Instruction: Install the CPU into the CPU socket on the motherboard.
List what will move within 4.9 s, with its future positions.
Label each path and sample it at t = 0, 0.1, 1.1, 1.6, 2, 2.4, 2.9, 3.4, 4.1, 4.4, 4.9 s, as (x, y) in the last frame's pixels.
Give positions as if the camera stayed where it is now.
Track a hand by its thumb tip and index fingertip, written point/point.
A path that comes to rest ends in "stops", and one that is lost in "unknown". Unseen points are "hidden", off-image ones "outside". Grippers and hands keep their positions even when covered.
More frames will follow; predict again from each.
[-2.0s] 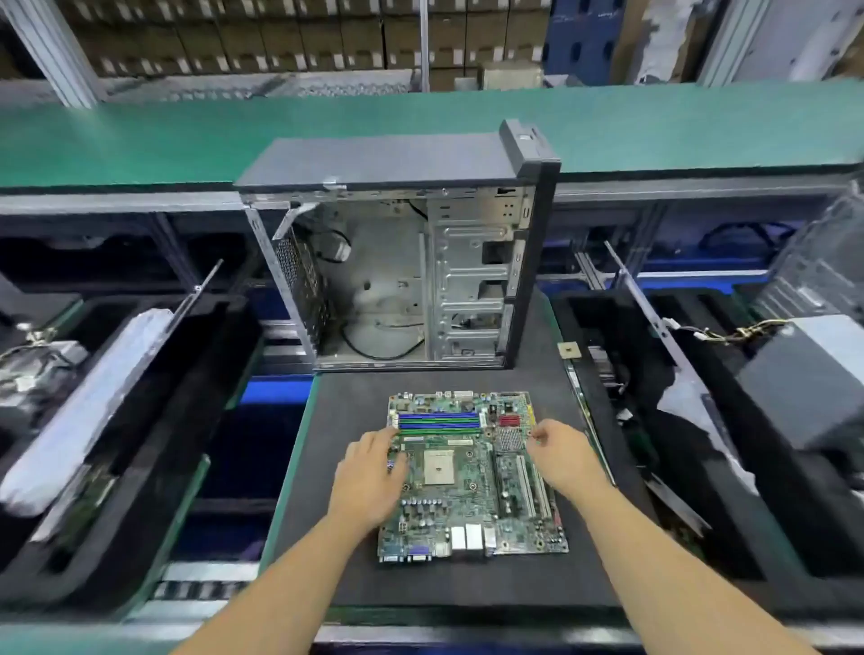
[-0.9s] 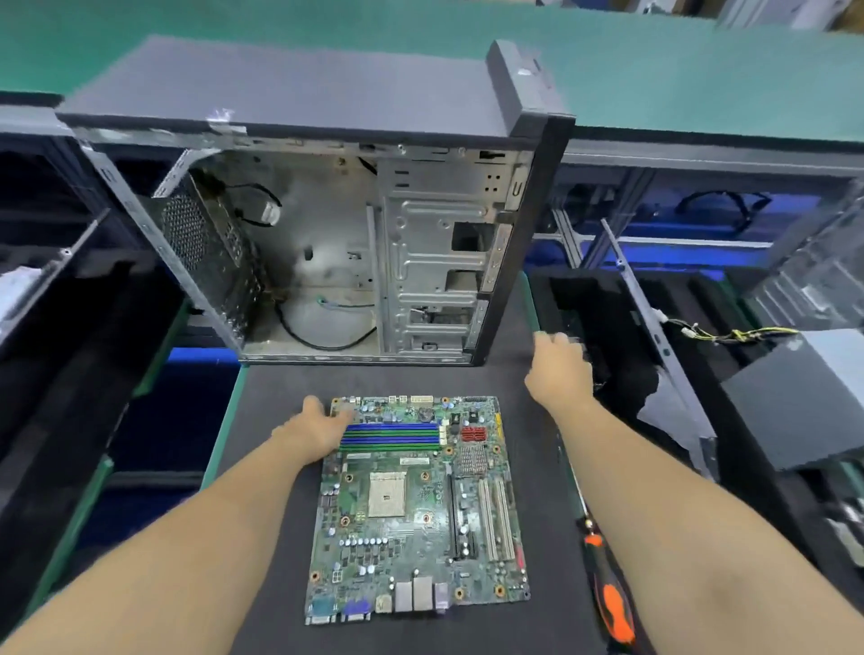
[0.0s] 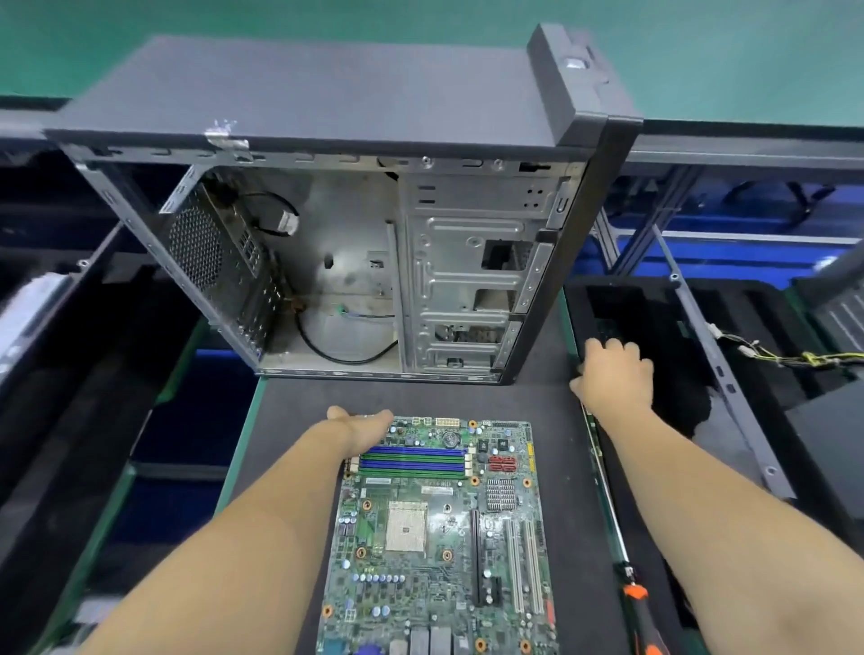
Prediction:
square CPU chip: (580, 370) (580, 370) (411, 524) (418, 526) (415, 513) (414, 508) (416, 507) (420, 523) (409, 514) (395, 510) (395, 523)
left hand: (388, 417)/(338, 419) (390, 419)/(339, 425) (399, 505)/(413, 514) (392, 520)/(410, 516) (402, 485)/(419, 489) (408, 491)/(440, 480) (405, 481)/(426, 487) (392, 540)/(387, 486) (411, 528)/(423, 464) (397, 524)/(405, 470) (393, 540)/(407, 481)
right hand: (583, 379)/(595, 359) (577, 382)/(593, 361) (410, 542)/(425, 534) (418, 543)/(416, 483) (422, 531)/(409, 474) (424, 527)/(414, 467) (416, 527)/(419, 487) (409, 540)/(418, 491) (412, 530)/(414, 484) (416, 550)/(433, 515) (423, 533)/(434, 539)

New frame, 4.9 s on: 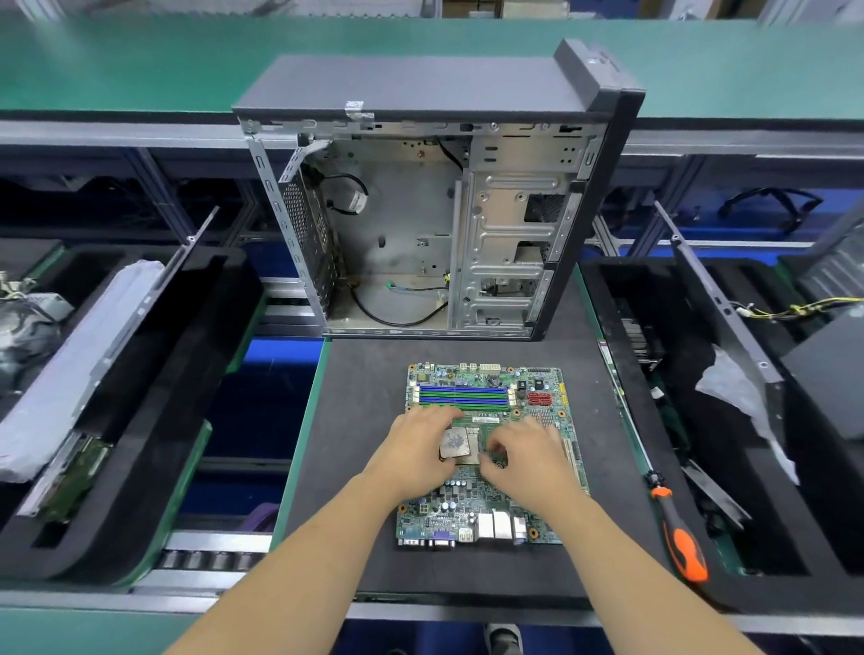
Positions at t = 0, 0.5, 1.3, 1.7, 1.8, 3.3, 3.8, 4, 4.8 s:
left hand: (453, 457)/(461, 411) (457, 458)/(464, 423) (465, 461)/(467, 427) (470, 455)/(467, 425) (469, 454)/(467, 425) (459, 448)/(454, 428) stops
right hand: (478, 452)/(487, 457) (481, 435)/(480, 433) (476, 418)/(482, 424) (476, 417)/(481, 425) (477, 418)/(481, 427) (478, 421)/(496, 455) (463, 442)/(460, 439) (458, 445)/(456, 445) (461, 449)/(468, 448)

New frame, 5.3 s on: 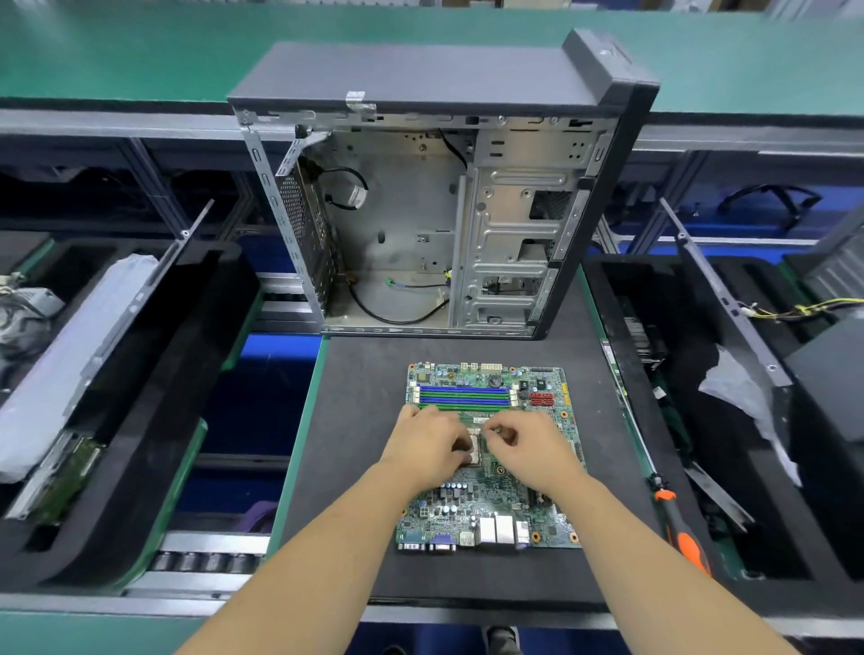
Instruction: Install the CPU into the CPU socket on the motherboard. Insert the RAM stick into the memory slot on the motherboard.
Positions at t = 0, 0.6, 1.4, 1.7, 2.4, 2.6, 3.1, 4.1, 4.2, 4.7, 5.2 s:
green RAM stick: (616, 371) (616, 371) (616, 371) (616, 371) (616, 371) (619, 364) (619, 372) (589, 343) (563, 355) (473, 383) (456, 354)
left hand: (472, 448)/(469, 444) (473, 450)/(470, 448) (472, 451)/(470, 447) (474, 452)/(471, 446) (536, 392)/(532, 379) (558, 386)/(553, 378) (658, 470)/(651, 438) (548, 340)/(544, 325) (520, 337)/(505, 318) (443, 377)/(453, 372) (413, 366)/(421, 358)
right hand: (486, 434)/(477, 440) (475, 463)/(481, 473) (478, 471)/(491, 469) (471, 474)/(489, 470) (596, 380)/(593, 375) (630, 381)/(618, 370) (622, 362)/(607, 347) (588, 337)/(573, 316) (558, 350)/(543, 333) (511, 389)/(502, 385) (524, 381)/(539, 401)

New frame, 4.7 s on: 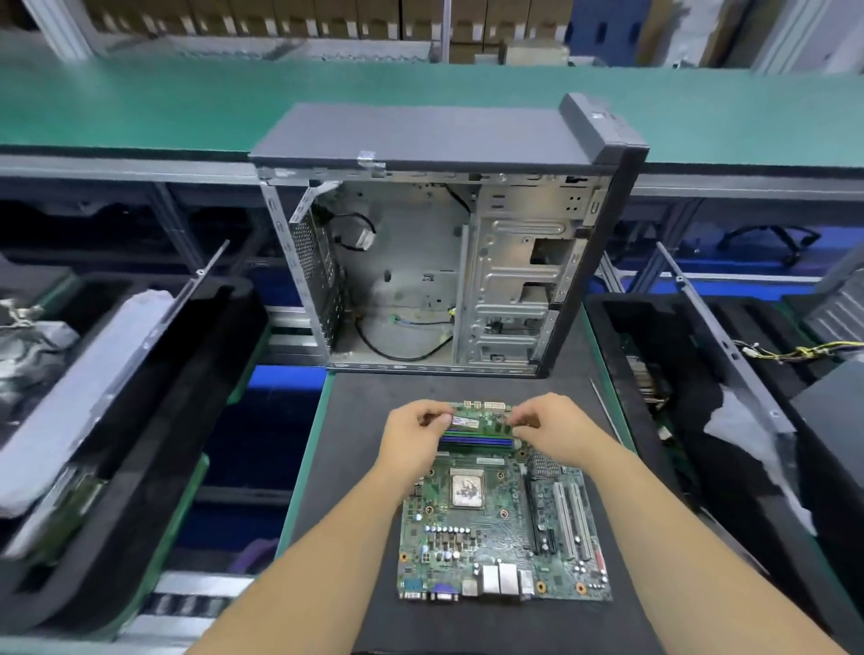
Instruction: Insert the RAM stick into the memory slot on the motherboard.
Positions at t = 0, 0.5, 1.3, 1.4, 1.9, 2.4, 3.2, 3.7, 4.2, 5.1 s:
green RAM stick: (475, 424) (459, 395) (465, 408) (465, 408) (465, 416) stops
left hand: (445, 417)/(456, 412) (416, 404)/(424, 397) (422, 405)/(430, 397) (421, 407)/(430, 401) (415, 415)/(423, 414) stops
right hand: (513, 429)/(504, 425) (527, 421)/(542, 442) (506, 404)/(497, 405) (507, 405)/(499, 409) (508, 407)/(500, 413) (510, 411)/(501, 417) (513, 416)/(502, 422) stops

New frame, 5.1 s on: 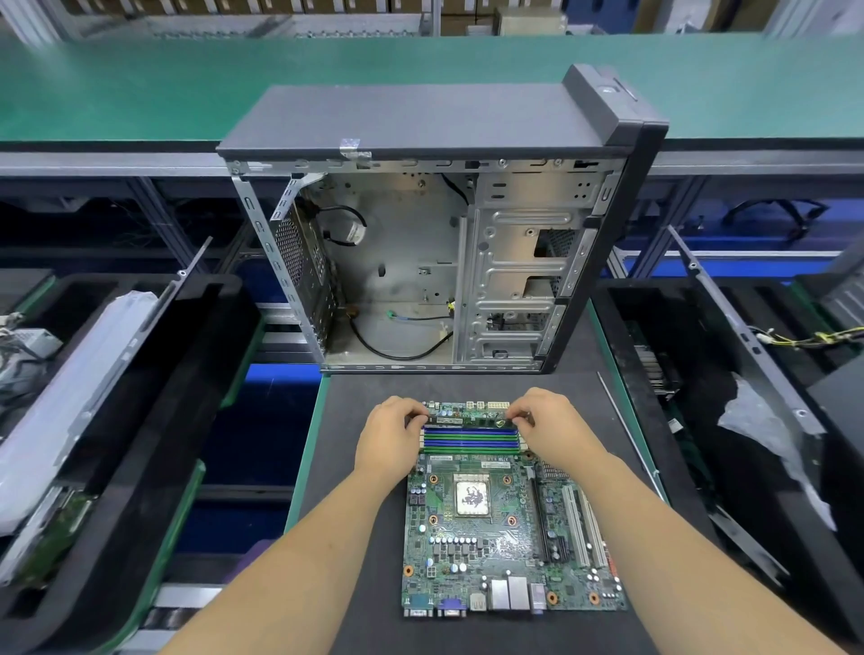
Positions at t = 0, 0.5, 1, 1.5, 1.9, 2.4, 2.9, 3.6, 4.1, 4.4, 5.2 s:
right hand: (521, 417)/(506, 419) (522, 415)/(508, 420) (523, 410)/(508, 415) (521, 409)/(505, 414) (522, 415)/(506, 419) (523, 414)/(508, 417) (525, 416)/(518, 422) (530, 417)/(523, 425) (529, 419)/(523, 430) stops

